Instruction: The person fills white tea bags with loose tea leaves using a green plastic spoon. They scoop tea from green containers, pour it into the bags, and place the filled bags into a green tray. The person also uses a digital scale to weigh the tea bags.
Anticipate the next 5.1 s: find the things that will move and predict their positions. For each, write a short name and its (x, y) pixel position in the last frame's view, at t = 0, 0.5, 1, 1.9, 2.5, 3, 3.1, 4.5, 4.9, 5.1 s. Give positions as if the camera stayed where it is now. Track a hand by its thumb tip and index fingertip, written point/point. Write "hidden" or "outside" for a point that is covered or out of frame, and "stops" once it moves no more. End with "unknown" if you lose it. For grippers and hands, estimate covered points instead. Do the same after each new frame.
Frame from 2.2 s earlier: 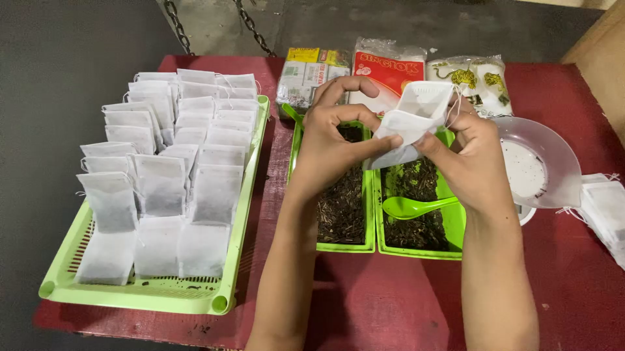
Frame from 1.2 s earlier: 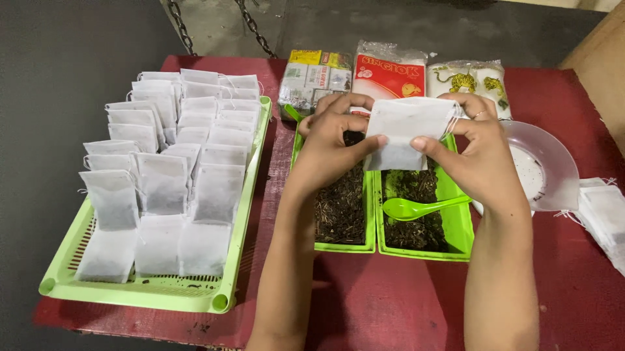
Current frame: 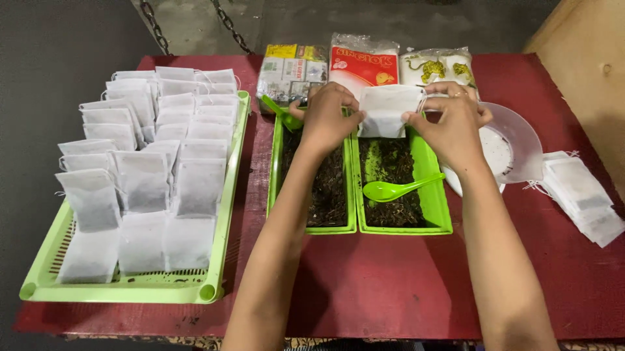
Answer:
white drawstring tea bag: (389, 110) (466, 107) (499, 125) (488, 122) (488, 124) (495, 126) (495, 126) (286, 110) (188, 161) (169, 194)
left hand: (364, 118)/(361, 115) (438, 105)/(435, 104) (473, 120)/(474, 124) (468, 102)/(466, 97) (478, 104)/(476, 100) (474, 122)/(476, 121) (474, 123)/(474, 122) (257, 113)/(256, 110) (167, 167)/(162, 165) (150, 198)/(145, 197)
right hand: (408, 118)/(416, 120) (490, 115)/(497, 111) (516, 136)/(521, 131) (542, 123)/(543, 114) (518, 115)/(520, 106) (518, 131)/(520, 127) (521, 131)/(524, 126) (319, 106)/(324, 99) (213, 156)/(218, 150) (191, 194)/(194, 186)

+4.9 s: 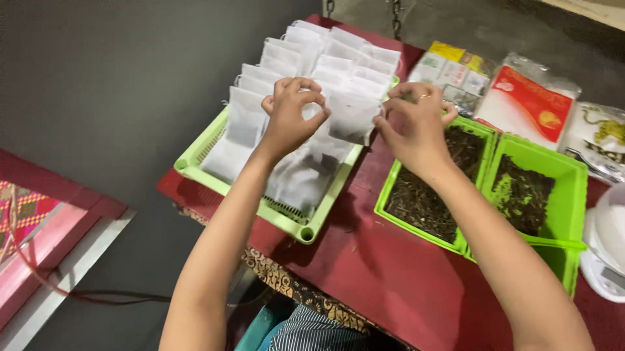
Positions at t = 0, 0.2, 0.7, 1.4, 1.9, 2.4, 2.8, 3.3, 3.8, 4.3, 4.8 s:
white drawstring tea bag: (352, 117) (318, 138) (320, 152) (327, 152) stops
left hand: (329, 115)/(325, 112) (299, 135)/(294, 132) (301, 143)/(300, 139) (350, 130)/(354, 114) (503, 168)/(502, 165) outside outside outside outside outside outside
right hand: (377, 122)/(385, 119) (339, 146)/(345, 141) (347, 152)/(351, 151) (386, 155)/(394, 154) (520, 179)/(525, 178) outside outside outside outside outside outside

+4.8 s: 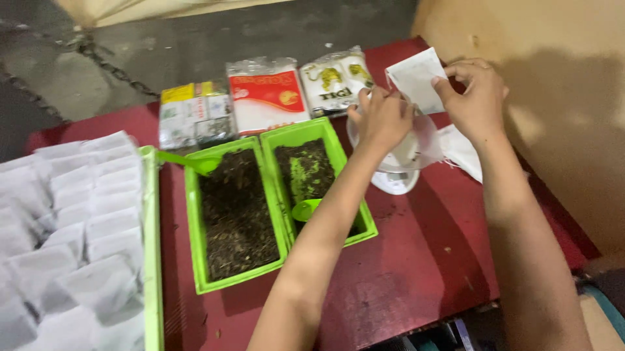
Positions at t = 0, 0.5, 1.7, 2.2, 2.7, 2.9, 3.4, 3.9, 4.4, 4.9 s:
white drawstring tea bag: (420, 82) (259, 115) (250, 170) (258, 181) (251, 190) (238, 174) (242, 182) (237, 169) (241, 168) (227, 175)
left hand: (413, 107)/(402, 103) (249, 128)/(239, 128) (232, 168)/(213, 138) (243, 181)/(226, 169) (242, 174)/(236, 176) (231, 166)/(218, 166) (236, 173)/(227, 174) (217, 174)/(206, 176) (252, 185)/(218, 149) (238, 174)/(217, 161)
right hand: (434, 80)/(436, 80) (280, 116)/(283, 112) (258, 156)/(261, 156) (252, 166)/(269, 167) (247, 169)/(251, 166) (249, 138)/(247, 139) (250, 164)/(242, 161) (259, 152)/(262, 143) (261, 150)/(260, 144) (252, 165)/(252, 159)

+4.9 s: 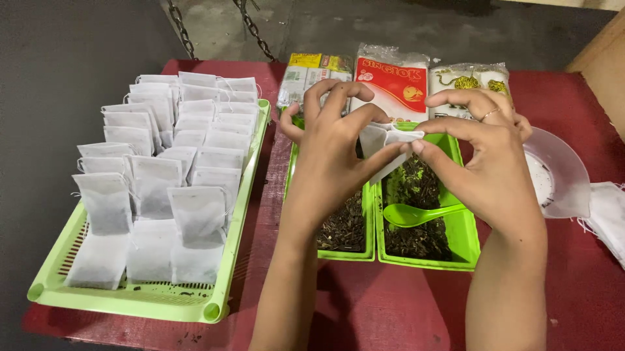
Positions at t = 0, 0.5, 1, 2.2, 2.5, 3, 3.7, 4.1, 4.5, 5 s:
white drawstring tea bag: (387, 146) (396, 152) (393, 160) (387, 153) (382, 152) (386, 153) (389, 157) (384, 159) (383, 161) (388, 162)
green plastic spoon: (418, 214) (418, 214) (418, 214) (418, 214) (422, 215) (411, 188) (409, 189) (409, 189) (408, 190) (431, 195)
left hand: (411, 148)/(386, 128) (393, 143)/(383, 133) (390, 142)/(383, 141) (345, 175)/(348, 164) (345, 169)/(342, 165) (348, 172)/(345, 167) (343, 183)/(354, 164) (341, 182)/(344, 179) (342, 180)/(347, 179) (347, 179)/(349, 175)
right hand: (412, 145)/(413, 139) (420, 141)/(424, 126) (414, 143)/(414, 140) (456, 192)/(446, 193) (448, 220)/(450, 216) (429, 172)/(445, 172) (433, 172)/(439, 167) (440, 152)/(445, 141) (433, 181)/(441, 180) (450, 183)/(452, 180)

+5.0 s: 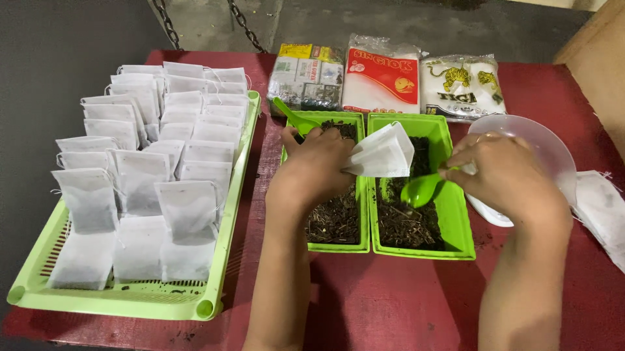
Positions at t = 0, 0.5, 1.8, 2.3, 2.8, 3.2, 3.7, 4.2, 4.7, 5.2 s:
white drawstring tea bag: (383, 154) (380, 154) (376, 156) (369, 156) (373, 158) (385, 159) (391, 145) (381, 130) (369, 129) (380, 134)
green plastic spoon: (428, 185) (424, 208) (422, 195) (450, 159) (459, 146) (454, 145) (451, 135) (471, 108) (429, 208) (426, 222)
left hand: (341, 172)/(344, 167) (340, 175)/(345, 167) (333, 172)/(341, 165) (322, 169)/(331, 169) (330, 170)/(337, 166) (348, 176)/(348, 174) (379, 175)/(366, 151) (370, 155)/(353, 147) (363, 149)/(350, 146) (368, 156)/(356, 146)
right hand: (444, 175)/(446, 171) (435, 188)/(440, 188) (439, 172)/(443, 174) (498, 127)/(487, 136) (527, 119)/(510, 128) (509, 117)/(497, 135) (494, 126)/(483, 130) (552, 110)/(532, 109) (444, 179)/(453, 183) (445, 185)/(475, 206)

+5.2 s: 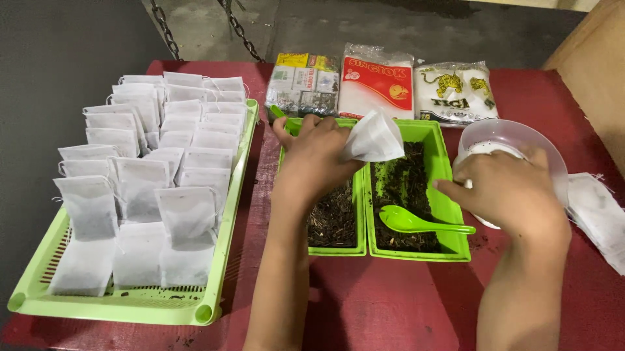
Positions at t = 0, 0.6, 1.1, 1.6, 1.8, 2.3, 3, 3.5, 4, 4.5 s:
white drawstring tea bag: (373, 137) (400, 124) (416, 114) (410, 127) (408, 134) (413, 143) (419, 104) (417, 100) (414, 109) (418, 119)
left hand: (362, 160)/(350, 150) (404, 188)/(374, 144) (403, 163)/(388, 132) (394, 164)/(389, 139) (389, 162)/(385, 146) (402, 202)/(409, 136) (400, 154)/(372, 156) (387, 154)/(377, 145) (380, 153)/(372, 144) (390, 153)/(387, 124)
right hand: (437, 186)/(467, 206) (409, 133)/(412, 126) (455, 107)/(460, 105) (447, 120)/(450, 94) (452, 114)/(452, 112) (456, 110)/(457, 111) (424, 135)/(425, 123) (407, 147)/(414, 140) (406, 154)/(411, 142) (407, 156)/(406, 144)

